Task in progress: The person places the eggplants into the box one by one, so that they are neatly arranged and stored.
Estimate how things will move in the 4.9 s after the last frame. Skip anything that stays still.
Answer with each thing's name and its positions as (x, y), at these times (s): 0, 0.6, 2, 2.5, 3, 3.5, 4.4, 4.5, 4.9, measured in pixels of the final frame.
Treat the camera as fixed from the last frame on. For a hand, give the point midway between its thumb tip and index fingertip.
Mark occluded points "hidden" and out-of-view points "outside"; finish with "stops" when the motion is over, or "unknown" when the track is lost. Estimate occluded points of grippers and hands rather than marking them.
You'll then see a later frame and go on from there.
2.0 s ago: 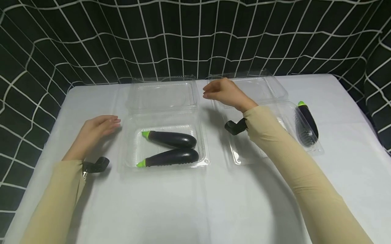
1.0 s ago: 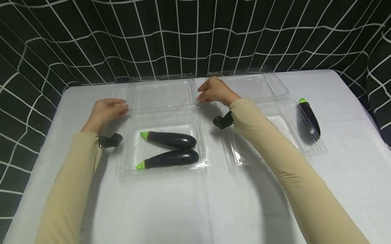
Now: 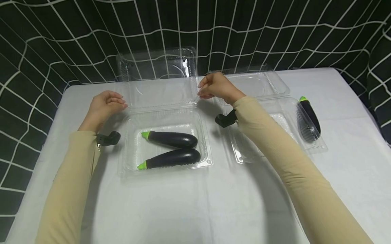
clear plastic clamshell box: (163, 120) (162, 117) (161, 112) (160, 110) (160, 111) (159, 111) (160, 116) (160, 116) (161, 119)
left hand: (140, 104) (137, 105) (131, 89) (131, 88) (130, 91) (131, 91) (121, 90) (120, 90) (116, 94)
right hand: (207, 95) (208, 84) (207, 80) (208, 72) (210, 68) (212, 67) (213, 79) (213, 80) (215, 85)

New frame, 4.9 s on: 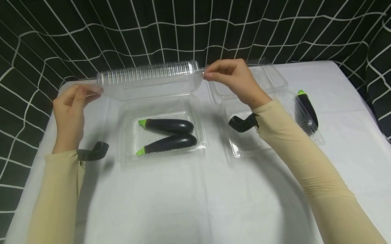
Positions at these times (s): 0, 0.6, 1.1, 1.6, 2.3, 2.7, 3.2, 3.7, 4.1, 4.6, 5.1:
clear plastic clamshell box: (158, 115) (158, 119) (159, 121) (159, 122) (160, 123) stops
left hand: (112, 90) (117, 102) (121, 114) (126, 127) (131, 140) (131, 143) (135, 152) (138, 154) (138, 154) (137, 150) (153, 163)
right hand: (212, 80) (213, 89) (215, 102) (215, 121) (215, 137) (215, 139) (215, 139) (215, 141) (215, 141) (215, 141) (227, 133)

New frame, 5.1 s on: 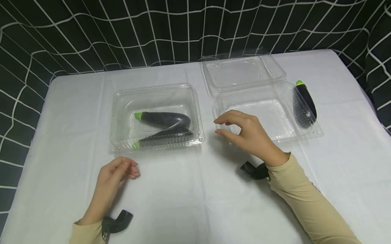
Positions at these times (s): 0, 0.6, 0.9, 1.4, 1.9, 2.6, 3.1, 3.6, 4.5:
dark purple eggplant with green stem: (304, 104) (304, 104) (304, 104) (304, 104) (308, 103) (307, 102) (310, 100) (320, 93) (317, 85)
left hand: (149, 159) (222, 165) (238, 152) stops
right hand: (224, 128) (268, 106) (296, 100) (322, 103) (309, 107) (307, 107) (311, 107) (320, 103) (319, 98)

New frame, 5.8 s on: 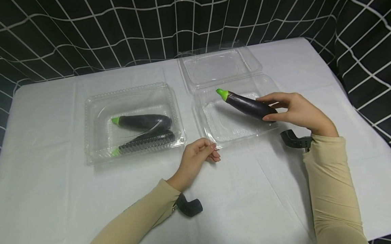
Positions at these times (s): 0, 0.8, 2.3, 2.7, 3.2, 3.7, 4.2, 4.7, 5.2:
clear plastic clamshell box: (233, 93) (233, 93) (233, 93) (233, 93) (233, 93) (233, 93) (231, 95) (234, 92) (236, 85)
dark purple eggplant with green stem: (248, 106) (242, 117) stops
right hand: (262, 111) (255, 119) (267, 107) (279, 89) (274, 70) (265, 69) (260, 71) (265, 69) (270, 65)

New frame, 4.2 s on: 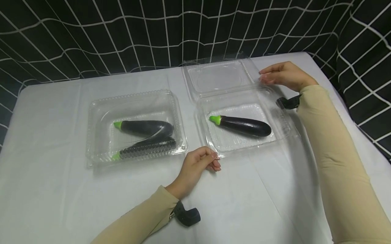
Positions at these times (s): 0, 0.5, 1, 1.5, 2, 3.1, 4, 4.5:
clear plastic clamshell box: (235, 104) (237, 102) (240, 95) (242, 93) (244, 96) (250, 115) (251, 120) hidden
right hand: (263, 81) (268, 80) (273, 77) (276, 77) (281, 78) (287, 87) (285, 104) unknown

